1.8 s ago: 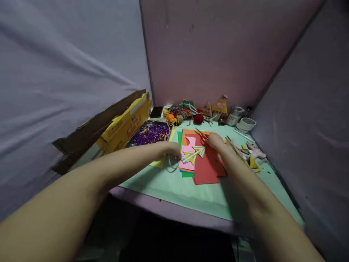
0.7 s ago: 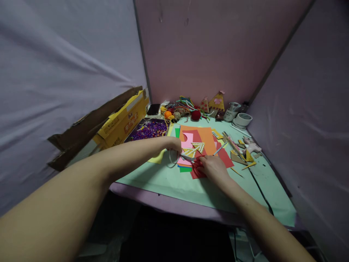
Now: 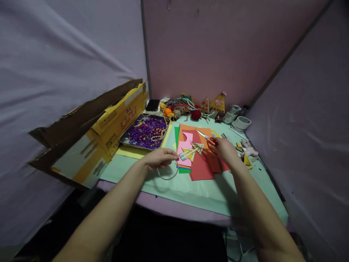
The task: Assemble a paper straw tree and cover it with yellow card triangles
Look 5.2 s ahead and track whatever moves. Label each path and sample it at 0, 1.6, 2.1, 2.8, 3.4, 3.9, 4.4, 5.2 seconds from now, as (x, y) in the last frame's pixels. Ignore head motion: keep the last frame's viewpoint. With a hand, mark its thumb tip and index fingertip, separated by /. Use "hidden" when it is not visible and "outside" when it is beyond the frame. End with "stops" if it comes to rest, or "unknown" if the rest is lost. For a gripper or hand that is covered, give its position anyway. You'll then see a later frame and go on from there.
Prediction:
red-handled scissors: (209, 139) (202, 133) stops
thin used-up tape ring: (168, 169) (246, 246) hidden hidden hidden hidden hidden hidden
left hand: (179, 158)/(177, 160) (224, 246)/(228, 232) (223, 250)/(226, 249) (187, 183)/(188, 172) (185, 158)/(187, 151) (186, 156)/(191, 146) (188, 160)/(191, 148) (185, 162)/(189, 149)
right hand: (211, 145)/(211, 142) (251, 260)/(243, 260) unknown

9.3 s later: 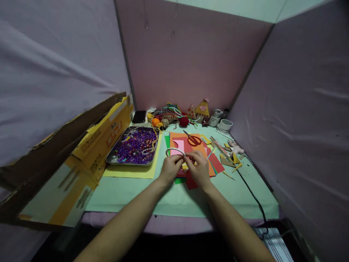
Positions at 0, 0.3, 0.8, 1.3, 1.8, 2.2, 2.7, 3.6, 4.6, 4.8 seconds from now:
white double-sided tape roll: (175, 154) (175, 155) (175, 156) (175, 155) (178, 151) (175, 150) (173, 150) (174, 169) (167, 176) (166, 175)
left hand: (184, 159)/(187, 160) (183, 159)/(186, 160) (185, 159)/(187, 161) (187, 159)/(186, 162) (185, 160)/(186, 156) (184, 158)/(183, 151) (181, 152)/(180, 147) (188, 161)/(185, 161) (183, 169)/(175, 173) (182, 167)/(175, 172)
right hand: (186, 157)/(184, 155) (187, 157)/(185, 156) (187, 157)/(185, 159) (189, 156)/(188, 159) (189, 158)/(190, 161) (189, 159)/(190, 161) (188, 154)/(189, 156) (191, 158)/(192, 162) (190, 165)/(189, 168) (190, 165)/(189, 167)

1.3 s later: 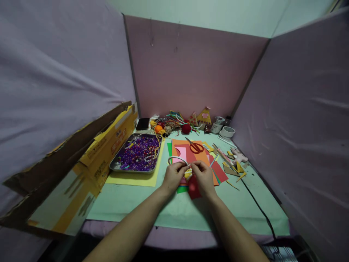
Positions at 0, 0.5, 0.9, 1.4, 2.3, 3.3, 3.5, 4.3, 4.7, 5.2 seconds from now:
white double-sided tape roll: (177, 162) (181, 158) (177, 158) (175, 157) (176, 176) (169, 184) stops
left hand: (189, 166)/(189, 169) (188, 167)/(188, 163) (187, 166)/(185, 158) (183, 159)/(182, 154) (190, 169)/(187, 169) (185, 177)/(178, 181) (184, 175)/(177, 180) (182, 178)/(175, 182) stops
right hand: (191, 164)/(191, 166) (191, 165)/(192, 169) (192, 167)/(192, 169) (191, 161)/(191, 164) (193, 165)/(195, 169) (192, 173)/(192, 176) (192, 173)/(192, 175) (192, 174)/(191, 176) (191, 175)/(191, 176) (191, 175)/(192, 172)

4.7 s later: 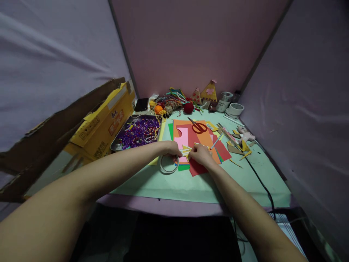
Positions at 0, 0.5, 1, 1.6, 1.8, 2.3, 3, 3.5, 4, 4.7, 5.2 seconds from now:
red-handled scissors: (198, 127) (198, 127) (198, 127) (198, 127) (198, 127) (197, 125) (199, 158) (194, 160) (197, 159) (194, 128) (198, 129)
white double-sided tape roll: (169, 163) (169, 163) (167, 163) (166, 163) (165, 163) (165, 162) (167, 162) (167, 161) (166, 163) (164, 176) (163, 174)
right hand: (191, 154)/(192, 155) (191, 154)/(193, 152) (191, 158)/(187, 158) (187, 161)/(182, 155) (186, 162)/(180, 155) (201, 127)/(202, 127) (204, 163)/(205, 158) (199, 165)/(201, 163) (203, 163)/(202, 160) (194, 135)/(196, 134) (180, 155)/(184, 152)

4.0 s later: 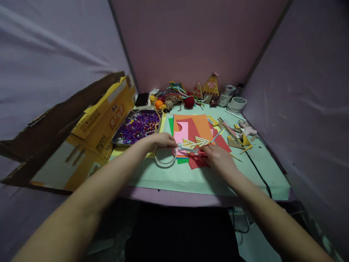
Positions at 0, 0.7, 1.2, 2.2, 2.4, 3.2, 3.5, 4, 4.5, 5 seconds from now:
red-handled scissors: (196, 153) (194, 122) (198, 123) stops
paper straw tree with yellow card triangles: (194, 144) (194, 144) (194, 143) (196, 147) (196, 147) (192, 146) (191, 146) (193, 143) (192, 134) (192, 136)
white double-sided tape roll: (165, 156) (163, 168) (163, 166) (163, 166) (164, 166) (165, 167) (167, 162) (150, 146) (139, 136) (141, 137)
left hand: (178, 149)/(175, 149) (165, 152)/(164, 154) (164, 152)/(164, 154) (165, 152)/(164, 154) (165, 152)/(164, 153) (164, 154)/(167, 153) (167, 155)/(169, 147) (144, 137)/(146, 134) (133, 129)/(134, 126) (136, 129)/(138, 126)
right hand: (202, 156)/(202, 153) (194, 129)/(196, 128) (179, 149)/(184, 146) (208, 143)/(206, 145) (210, 143)/(208, 144) (203, 148)/(200, 148) (202, 148)/(200, 148) (208, 144)/(204, 143) (200, 139)/(203, 137) (200, 141)/(202, 139)

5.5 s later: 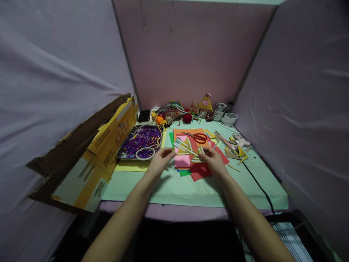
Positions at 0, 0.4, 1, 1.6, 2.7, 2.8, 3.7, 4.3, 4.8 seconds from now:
paper straw tree with yellow card triangles: (189, 150) (181, 150) (184, 149) (190, 153) (188, 157) (187, 157) (187, 151) (191, 147) (191, 146)
left hand: (174, 151)/(172, 149) (178, 150)/(176, 154) (177, 151)/(175, 157) (169, 147)/(175, 150) (188, 159)/(185, 161) (187, 158)/(185, 161) (184, 159)/(181, 150) (190, 161)/(188, 164) (190, 164)/(188, 166)
right hand: (198, 153)/(199, 150) (196, 151)/(196, 153) (203, 149)/(200, 153) (198, 154)/(199, 154) (188, 161)/(190, 166) (187, 161)/(190, 165) (193, 157)/(194, 163) (196, 155)/(197, 161) (196, 154)/(197, 160)

